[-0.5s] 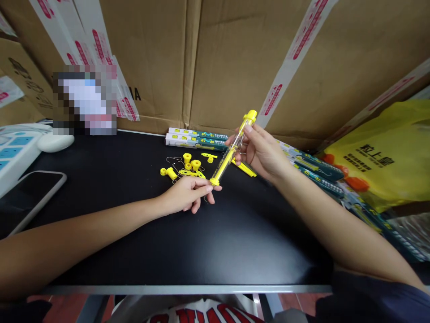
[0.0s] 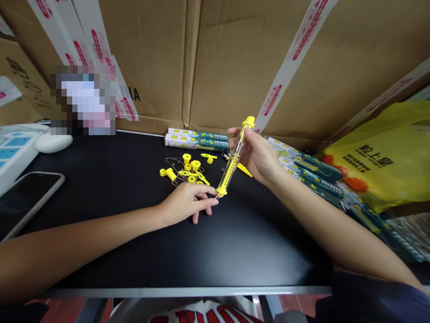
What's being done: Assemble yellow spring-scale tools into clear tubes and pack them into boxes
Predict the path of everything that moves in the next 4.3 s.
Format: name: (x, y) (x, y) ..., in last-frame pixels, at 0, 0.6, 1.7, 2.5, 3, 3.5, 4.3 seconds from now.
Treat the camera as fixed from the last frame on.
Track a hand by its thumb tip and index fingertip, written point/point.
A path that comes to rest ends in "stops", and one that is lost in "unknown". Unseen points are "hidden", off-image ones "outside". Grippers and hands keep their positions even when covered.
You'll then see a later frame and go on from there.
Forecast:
yellow spring scale in clear tube: (235, 158) (233, 156) (231, 156) (234, 165) (232, 165) (231, 159) (255, 143)
left hand: (217, 203)/(219, 200) (217, 194)/(218, 194) (217, 195)/(214, 195) (222, 203)/(223, 201) (223, 202)/(213, 211) (219, 196)/(211, 198) (218, 209)/(215, 215)
right hand: (243, 127)/(229, 134) (251, 124)/(230, 133) (239, 138)/(238, 140) (255, 122)/(232, 145) (242, 132)/(235, 148) (234, 139)/(227, 149) (266, 113)/(253, 129)

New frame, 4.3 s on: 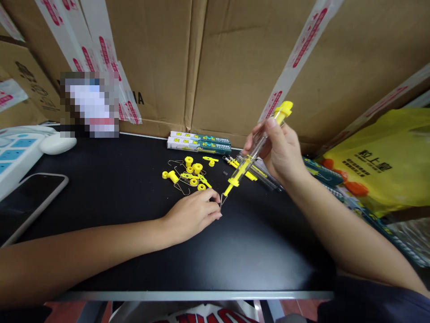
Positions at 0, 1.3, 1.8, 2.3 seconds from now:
yellow spring scale in clear tube: (257, 147) (251, 153) (264, 143) (225, 181)
left hand: (220, 212)/(217, 218) (222, 213)/(213, 219) (222, 212)/(214, 219) (219, 193)/(214, 169)
right hand: (268, 118)/(256, 133) (260, 120)/(251, 136) (270, 115)/(259, 132) (232, 155)/(220, 166)

